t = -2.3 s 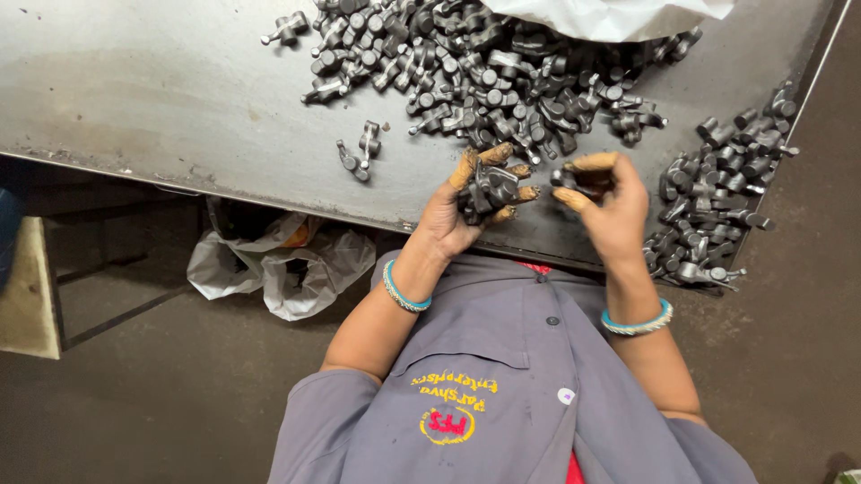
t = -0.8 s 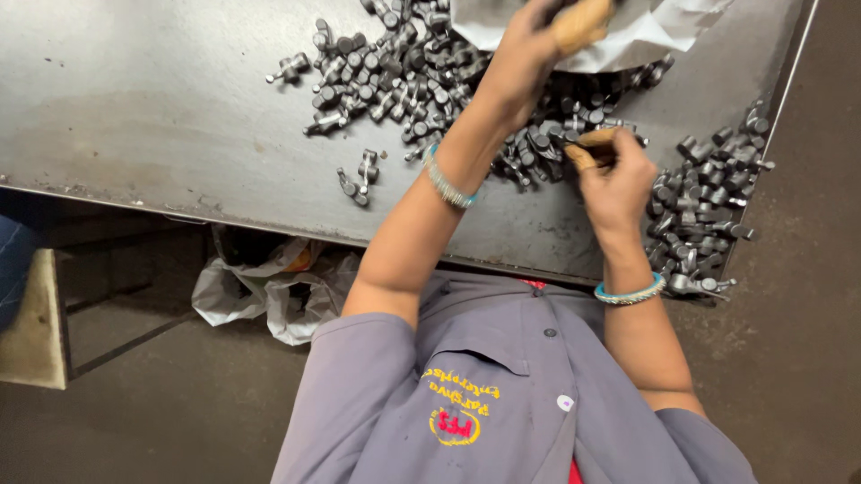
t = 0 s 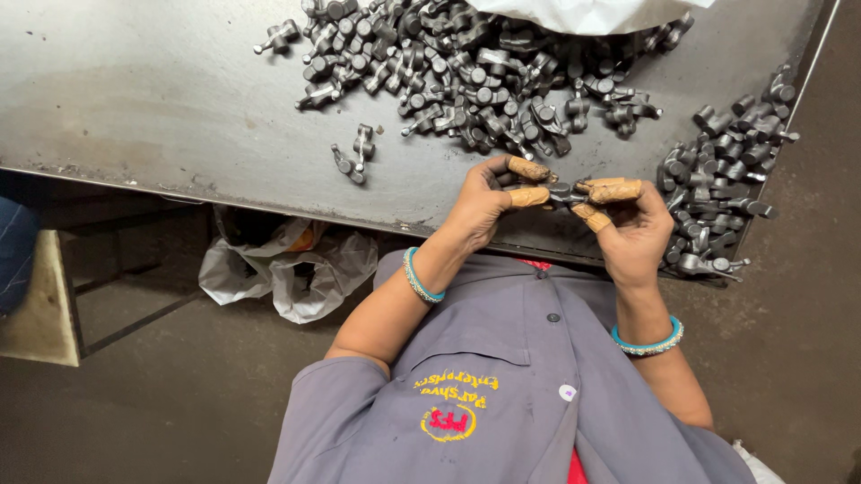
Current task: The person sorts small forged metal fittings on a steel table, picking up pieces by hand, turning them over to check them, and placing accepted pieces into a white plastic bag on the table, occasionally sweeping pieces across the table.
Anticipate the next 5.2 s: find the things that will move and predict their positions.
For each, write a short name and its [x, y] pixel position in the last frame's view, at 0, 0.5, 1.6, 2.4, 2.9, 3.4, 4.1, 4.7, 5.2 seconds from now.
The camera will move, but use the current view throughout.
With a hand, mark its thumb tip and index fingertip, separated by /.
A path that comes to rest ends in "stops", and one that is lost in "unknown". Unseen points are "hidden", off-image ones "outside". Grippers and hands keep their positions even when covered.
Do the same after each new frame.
handful of metal fittings: hidden hidden hidden [523, 196] [493, 181] [511, 197] [502, 192] [516, 204] [537, 206]
forged metal fitting: [565, 196] [510, 182] [546, 201] hidden hidden hidden hidden hidden hidden
forged metal fitting: hidden hidden [602, 174] [535, 193] hidden hidden hidden hidden hidden
forged metal fitting: hidden hidden hidden hidden [577, 188] [619, 186] hidden hidden hidden
forged metal fitting: hidden hidden hidden hidden hidden hidden [566, 174] [584, 193] [552, 201]
left hand: [539, 191]/[539, 172] [532, 171]/[533, 155] [518, 167]/[506, 110] [512, 149]/[544, 168] [530, 189]/[504, 117] [548, 212]/[525, 135] [488, 155]/[523, 164] [511, 192]/[522, 184] [525, 160]/[563, 174]
right hand: [582, 207]/[602, 194] [560, 161]/[576, 118] [609, 191]/[623, 164] [568, 207]/[581, 176] [572, 200]/[582, 176] [636, 183]/[613, 173] [550, 184]/[558, 146] [597, 199]/[610, 175] [589, 208]/[592, 189]

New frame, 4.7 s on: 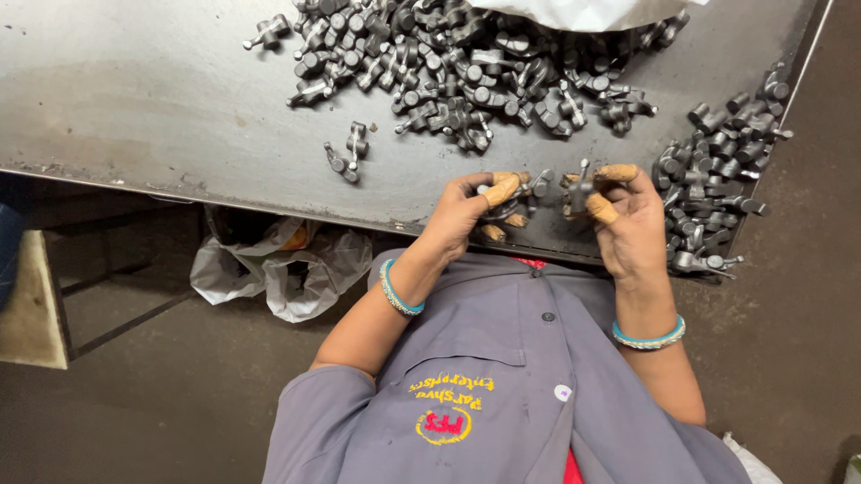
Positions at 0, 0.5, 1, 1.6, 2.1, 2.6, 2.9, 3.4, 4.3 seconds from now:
handful of metal fittings: [511, 202] [532, 204] [482, 184] [524, 202] [497, 198] [506, 201] [514, 208] [497, 200] [510, 205]
forged metal fitting: [579, 191] [546, 199] hidden hidden hidden hidden hidden hidden hidden
forged metal fitting: hidden hidden [562, 171] [532, 201] hidden hidden hidden hidden hidden
forged metal fitting: [570, 105] [570, 105] [570, 105] [574, 101] [577, 151] [602, 169] [587, 192] [495, 171] [511, 176]
forged metal fitting: hidden hidden hidden hidden [568, 113] [568, 113] [568, 113] [569, 117] [573, 192]
left hand: [506, 190]/[517, 182] [520, 158]/[558, 171] [465, 139]/[509, 147] [505, 153]/[544, 169] [475, 146]/[521, 166] [482, 150]/[531, 168] [495, 152]/[548, 174] [480, 149]/[537, 165] [496, 157]/[548, 174]
right hand: [591, 197]/[605, 173] [584, 206]/[587, 187] [555, 183]/[572, 161] [554, 147]/[565, 121] [570, 163]/[594, 127] [627, 172]/[615, 152] [607, 173]/[590, 170] [572, 133]/[570, 107] [592, 187]/[581, 167]

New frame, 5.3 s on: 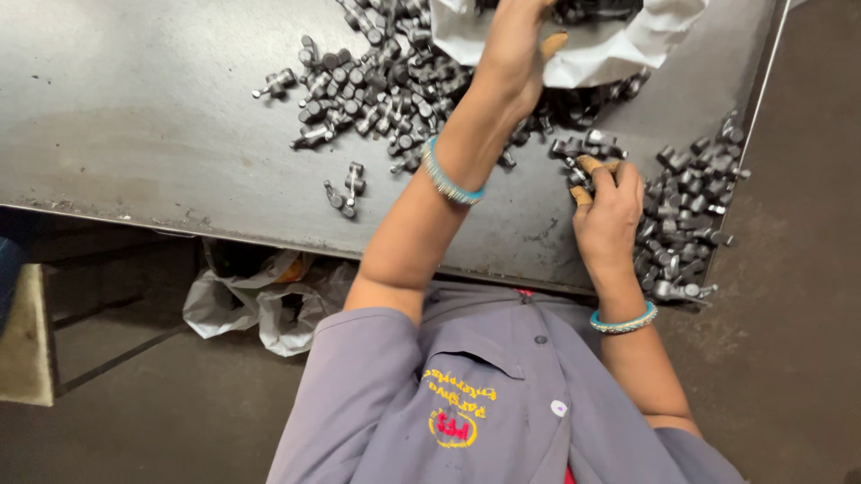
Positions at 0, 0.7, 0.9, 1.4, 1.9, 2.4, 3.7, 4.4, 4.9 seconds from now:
forged metal fitting: [579, 173] [566, 210] [554, 216] [555, 219] [674, 218] hidden hidden hidden hidden
forged metal fitting: [568, 148] [568, 148] [568, 148] [568, 148] [568, 148] [563, 147] [554, 224] [477, 219] [477, 216]
right hand: [578, 191]/[585, 160] [583, 219]/[571, 197] [568, 228]/[580, 199] [556, 233]/[587, 216] [666, 228]/[696, 228] [559, 177]/[567, 152] [579, 223]/[573, 211] [564, 230]/[577, 196] [578, 230]/[576, 208]

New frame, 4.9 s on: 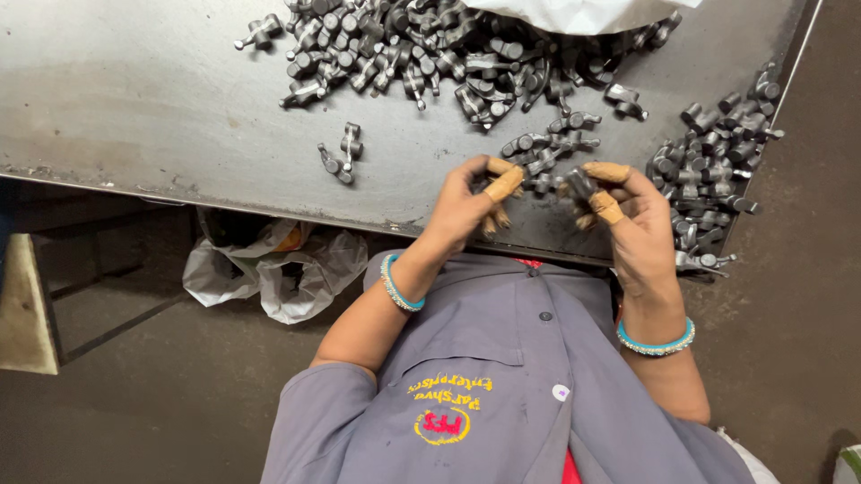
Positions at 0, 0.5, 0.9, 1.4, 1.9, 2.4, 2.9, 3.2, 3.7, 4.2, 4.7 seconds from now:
handful of metal fittings: hidden [481, 189] [480, 189] [494, 208] [474, 195] [501, 212] [463, 188] [493, 202] [461, 189] [497, 219] [503, 221]
forged metal fitting: hidden [556, 182] [569, 187] [496, 212] hidden hidden hidden hidden hidden hidden hidden
forged metal fitting: hidden hidden [538, 163] [538, 163] [562, 181] [520, 199] hidden hidden hidden hidden hidden
forged metal fitting: hidden hidden hidden hidden hidden hidden [531, 169] [534, 188] [469, 179] hidden hidden
forged metal fitting: [525, 142] [525, 142] [525, 142] [525, 142] [525, 142] [525, 142] [525, 142] [525, 142] [512, 138] [565, 174] [548, 187]
left hand: [511, 178]/[516, 175] [507, 192]/[509, 178] [509, 197]/[502, 174] [498, 174]/[512, 174] [477, 150]/[506, 161] [495, 167]/[522, 175] [466, 157]/[482, 145] [489, 158]/[523, 170] [454, 153]/[479, 154] [503, 176]/[535, 182] [510, 184]/[533, 191]
right hand: [589, 197]/[587, 173] [555, 196]/[564, 172] [570, 200]/[577, 178] [531, 186]/[549, 147] [560, 195]/[580, 170] [551, 196]/[555, 179] [533, 182]/[544, 161] [562, 188]/[557, 171] [534, 162]/[513, 145] [584, 177]/[584, 149] [564, 199]/[565, 182]

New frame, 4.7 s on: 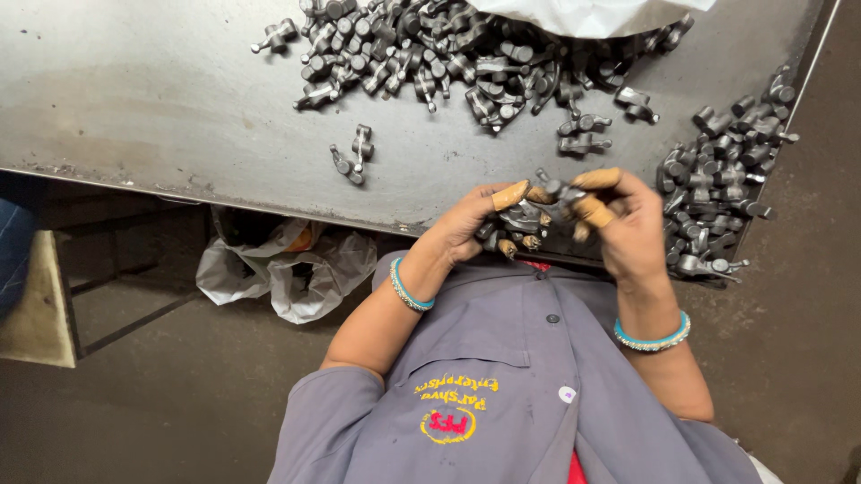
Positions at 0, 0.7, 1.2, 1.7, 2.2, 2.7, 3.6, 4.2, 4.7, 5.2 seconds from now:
forged metal fitting: [584, 144] [562, 178] [583, 170] [571, 183] [538, 201] hidden hidden hidden hidden hidden
forged metal fitting: [584, 125] [584, 125] [584, 125] [584, 125] [584, 125] [578, 130] [689, 145] hidden hidden hidden
forged metal fitting: [636, 105] [636, 105] [636, 105] [636, 105] [636, 105] [636, 105] [636, 105] [617, 146] [588, 178] hidden
forged metal fitting: hidden hidden hidden hidden hidden hidden [470, 100] [477, 118] stops
right hand: [574, 202]/[575, 185] [556, 185]/[561, 170] [577, 185]/[587, 164] [590, 186]/[589, 167] [558, 198]/[568, 182] [571, 146]/[588, 115] [657, 156]/[681, 133] [615, 158]/[641, 128] [611, 179]/[618, 156] [543, 160]/[577, 133]

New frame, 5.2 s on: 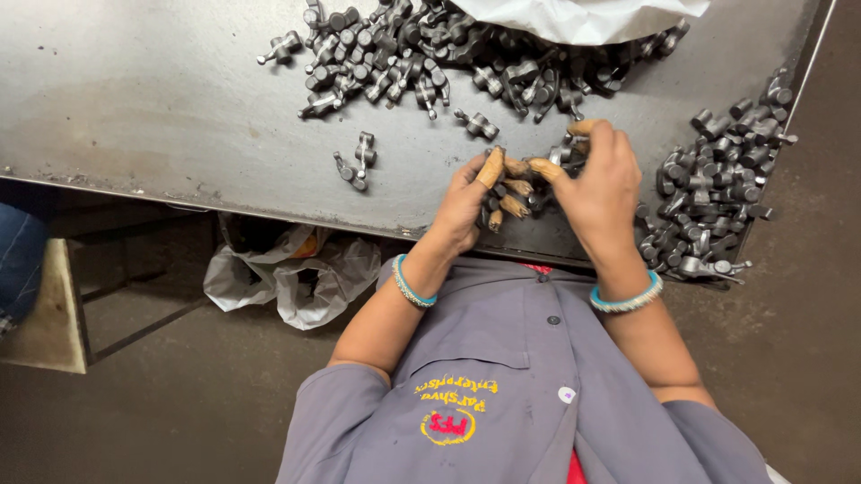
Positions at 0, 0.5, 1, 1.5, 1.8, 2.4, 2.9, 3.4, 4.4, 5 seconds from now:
handful of metal fittings: [495, 199] [485, 193] [489, 187] [524, 205] [496, 193] [527, 203] [510, 197] [489, 193] [510, 164] hidden
forged metal fitting: hidden hidden [552, 183] [571, 176] hidden hidden hidden hidden hidden hidden
forged metal fitting: hidden hidden hidden hidden [572, 172] [607, 183] hidden hidden hidden hidden
forged metal fitting: hidden hidden hidden hidden [560, 199] [562, 199] [564, 200] [584, 191] [698, 195] hidden
left hand: [498, 157]/[521, 166] [492, 197]/[512, 180] [501, 186]/[515, 172] [510, 159]/[547, 173] [493, 157]/[517, 161] [532, 178]/[548, 174] [492, 153]/[539, 160] [476, 157]/[509, 156] [494, 111]/[537, 117] outside/[477, 11]
right hand: [544, 164]/[577, 137] [590, 178]/[602, 158] [553, 194]/[564, 172] [587, 196]/[592, 169] [574, 185]/[581, 156] [627, 178]/[602, 166] [567, 211]/[578, 176] [587, 206]/[599, 178] [705, 183]/[708, 175] [674, 123]/[707, 108]

